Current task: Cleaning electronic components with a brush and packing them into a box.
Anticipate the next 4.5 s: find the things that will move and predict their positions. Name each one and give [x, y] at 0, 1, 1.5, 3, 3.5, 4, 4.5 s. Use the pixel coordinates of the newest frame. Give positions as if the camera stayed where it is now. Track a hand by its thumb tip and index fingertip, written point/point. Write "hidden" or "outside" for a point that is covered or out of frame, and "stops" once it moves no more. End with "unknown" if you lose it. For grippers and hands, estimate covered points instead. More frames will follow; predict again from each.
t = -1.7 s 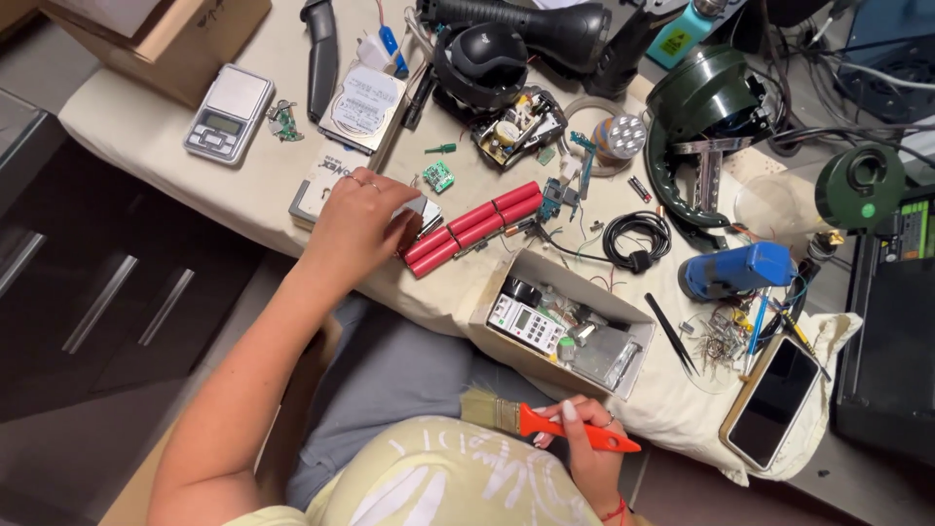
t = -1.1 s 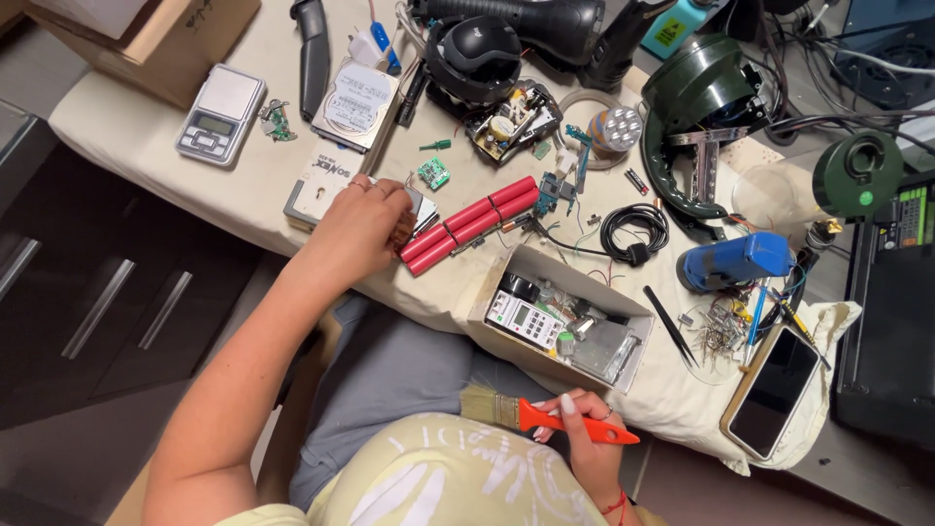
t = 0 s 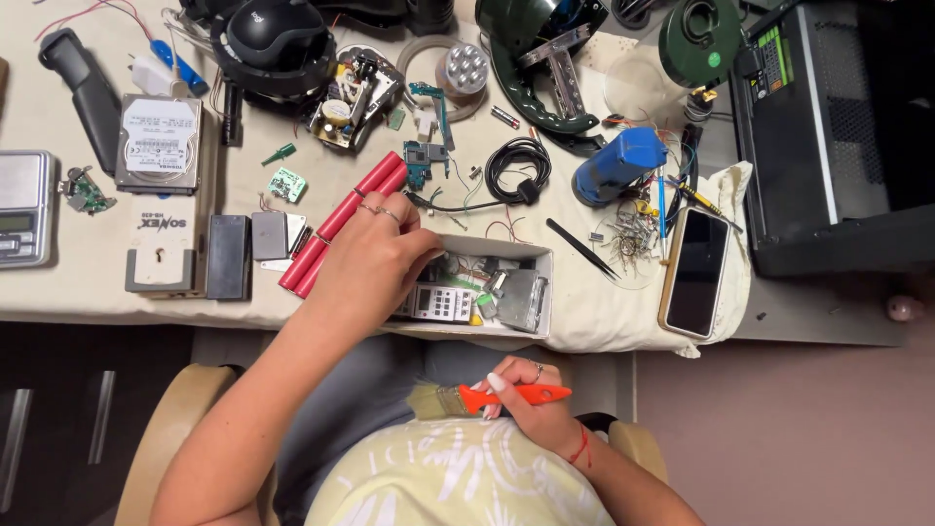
orange-handled paintbrush: [485, 397] [483, 394] [479, 392] [401, 448] [451, 429] [456, 372] [464, 379]
small square gray plate: [269, 235] hidden hidden [319, 280] [296, 276] [294, 286] [312, 286]
left hand: [438, 243]/[430, 246] [291, 233]/[296, 205] [250, 264]/[267, 223] [308, 321]/[273, 280] [296, 330]/[199, 246] [238, 326]/[301, 238] [272, 332]/[325, 244]
right hand: [493, 377]/[490, 400] [489, 369]/[485, 405] [487, 368]/[481, 391] [432, 484]/[409, 449] [526, 440]/[493, 432] [518, 419]/[497, 393] [536, 401]/[508, 390]

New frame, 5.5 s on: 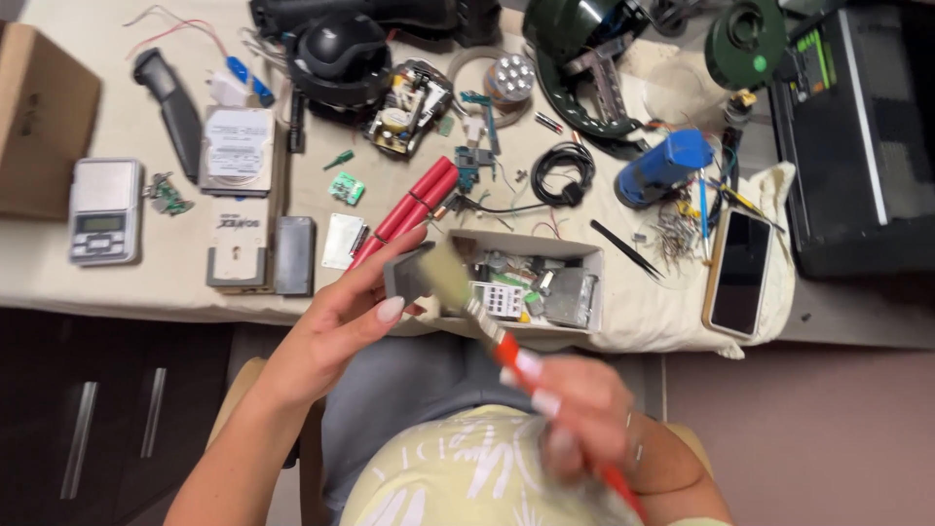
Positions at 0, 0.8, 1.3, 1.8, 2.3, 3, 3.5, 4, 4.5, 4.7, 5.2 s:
orange-handled paintbrush: [526, 373] [568, 429] [577, 402] [568, 389] [573, 391] [555, 384] [538, 394] [528, 397] stops
small square gray plate: [412, 273] [542, 284] hidden hidden hidden hidden hidden hidden [528, 268] stops
open cardboard box of components: [523, 282] [523, 282] [523, 282] [523, 282] [531, 283] [520, 306] [524, 323] [528, 276] stops
left hand: [400, 306]/[423, 235] [547, 310]/[535, 252] [551, 283]/[520, 277] [555, 278]/[525, 273] [587, 302]/[578, 271] [533, 347]/[550, 274] [525, 335]/[548, 299] [542, 328]/[543, 248] [386, 261]/[385, 254] [392, 261]/[388, 251] [396, 266]/[391, 258]
right hand: [564, 444]/[552, 418] [594, 461]/[577, 446] [590, 407]/[573, 403] [576, 390]/[562, 390] [580, 393]/[569, 390] [561, 387]/[554, 384] [543, 400]/[536, 396] [533, 400]/[530, 403] stops

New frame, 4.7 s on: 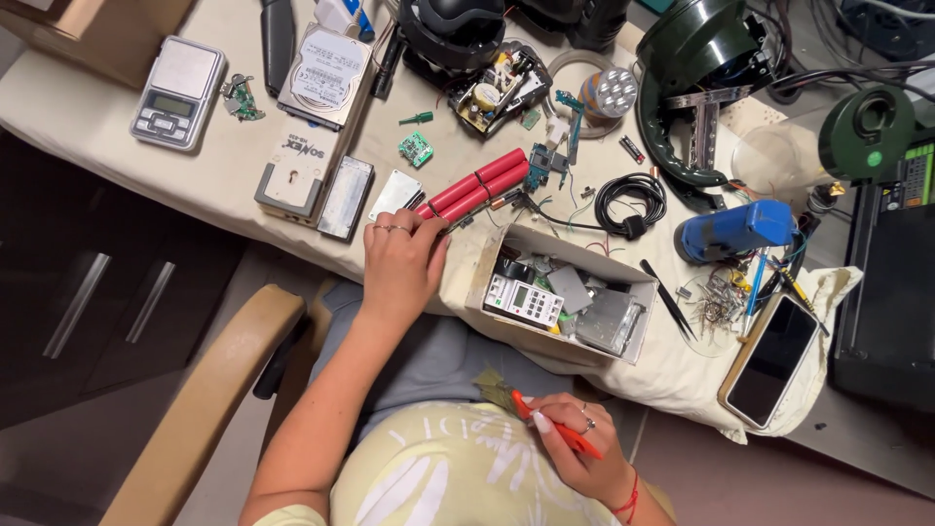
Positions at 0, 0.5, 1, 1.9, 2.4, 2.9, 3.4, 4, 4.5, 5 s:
orange-handled paintbrush: [535, 412] [533, 414] [533, 414] [533, 413] [538, 414] [563, 431] [588, 427] [659, 402] [612, 411] [628, 417]
rectangular metal plate with corner holes: [396, 196] [396, 196] [396, 196] [396, 196] [417, 208] [533, 316] [532, 352] [516, 346] [536, 369] [541, 392]
left hand: [443, 237]/[443, 225] [443, 243]/[441, 233] [418, 234]/[393, 218] [407, 231]/[375, 223] [400, 220]/[398, 235] [493, 332]/[497, 330] [502, 361]/[489, 361] [485, 345]/[482, 355] [510, 350]/[510, 361] [514, 372]/[502, 381]
right hand: [543, 419]/[536, 419] [541, 420]/[535, 422] [541, 420]/[534, 421] [542, 419]/[537, 422] [550, 424]/[541, 424] [600, 493]/[582, 467] [640, 487]/[617, 460] [689, 476]/[678, 445] [674, 422]/[650, 423] [694, 432]/[669, 431]

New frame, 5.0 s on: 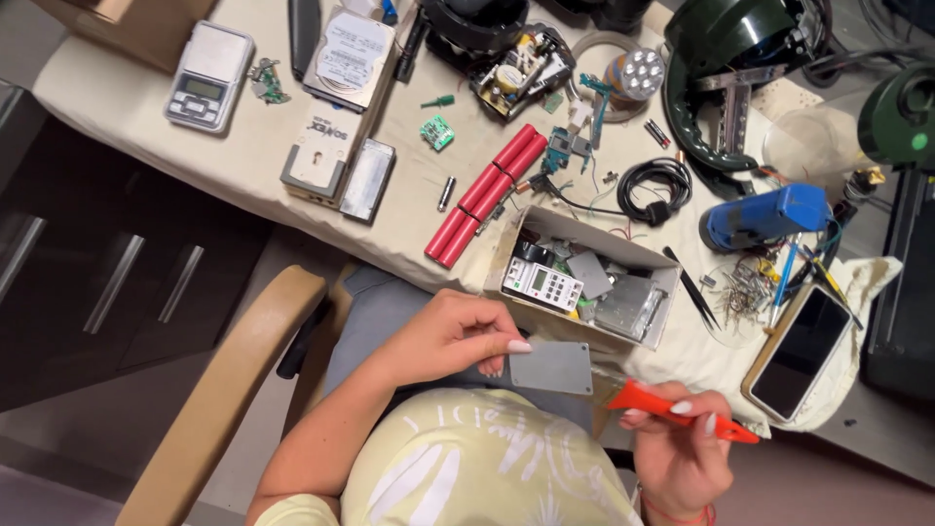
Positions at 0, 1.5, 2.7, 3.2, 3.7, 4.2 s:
orange-handled paintbrush: [640, 399] [561, 430] [560, 421] [564, 422] [598, 401] [668, 389]
rectangular metal plate with corner holes: [551, 367] hidden [589, 263] stops
black rectangular case: [367, 180] [367, 180] [374, 178] [381, 194] [496, 355] [526, 387]
left hand: [524, 346]/[512, 354] [558, 271]/[580, 273] [384, 213]/[352, 184] [394, 221]/[353, 196] [474, 376]/[468, 305] [503, 392]/[471, 350]
right hand: [707, 415]/[681, 413] [611, 472]/[583, 457] [603, 451]/[581, 443] [609, 457]/[584, 445] [651, 427]/[627, 417] [706, 377]/[694, 387]

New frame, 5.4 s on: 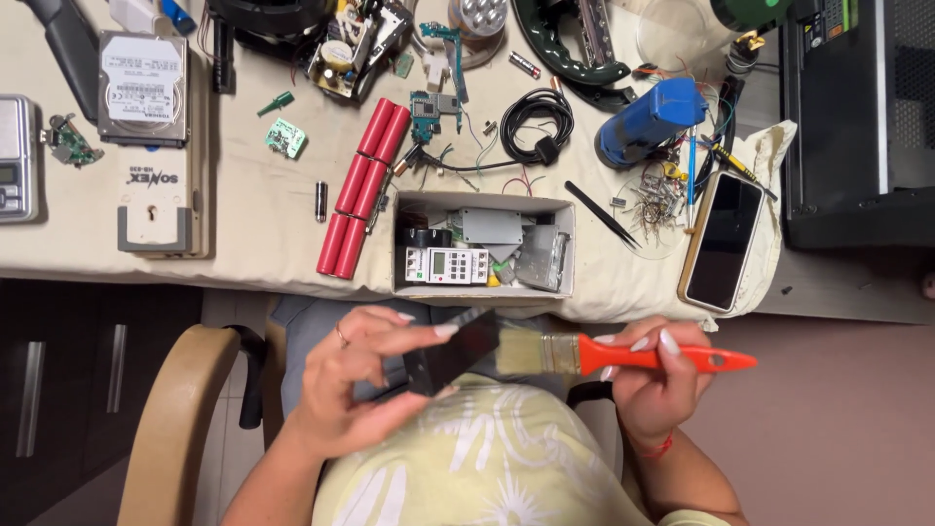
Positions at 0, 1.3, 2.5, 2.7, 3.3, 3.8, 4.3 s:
orange-handled paintbrush: [617, 355] [588, 353] [594, 299] [596, 300] [581, 302] [593, 299] [600, 302]
black rectangular case: [454, 351] [497, 274] stops
left hand: [436, 385]/[382, 380] [487, 285]/[491, 264] [234, 197]/[232, 185] [148, 194]/[136, 179] [65, 215]/[56, 204] [88, 211]/[69, 193] [80, 206]/[85, 202]
right hand: [665, 340]/[644, 352] [627, 340]/[611, 347] [621, 250]/[610, 266] [624, 244]/[612, 262] [607, 245]/[599, 259] [620, 244]/[615, 262] [618, 234]/[605, 253]

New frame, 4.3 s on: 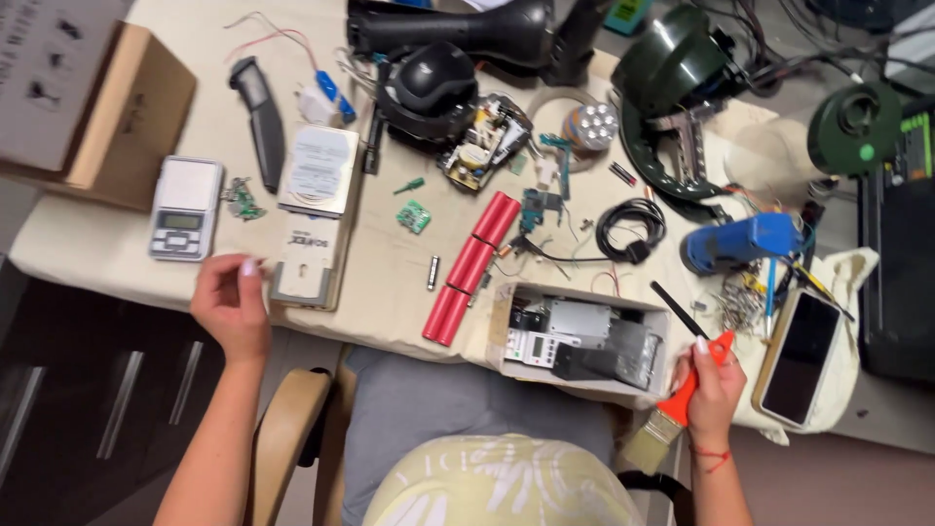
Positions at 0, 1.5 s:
orange-handled paintbrush: [676, 405] [671, 428]
left hand: [253, 264]/[254, 260] [524, 414]/[531, 283]
right hand: [699, 342]/[684, 357] [669, 364]/[649, 349]

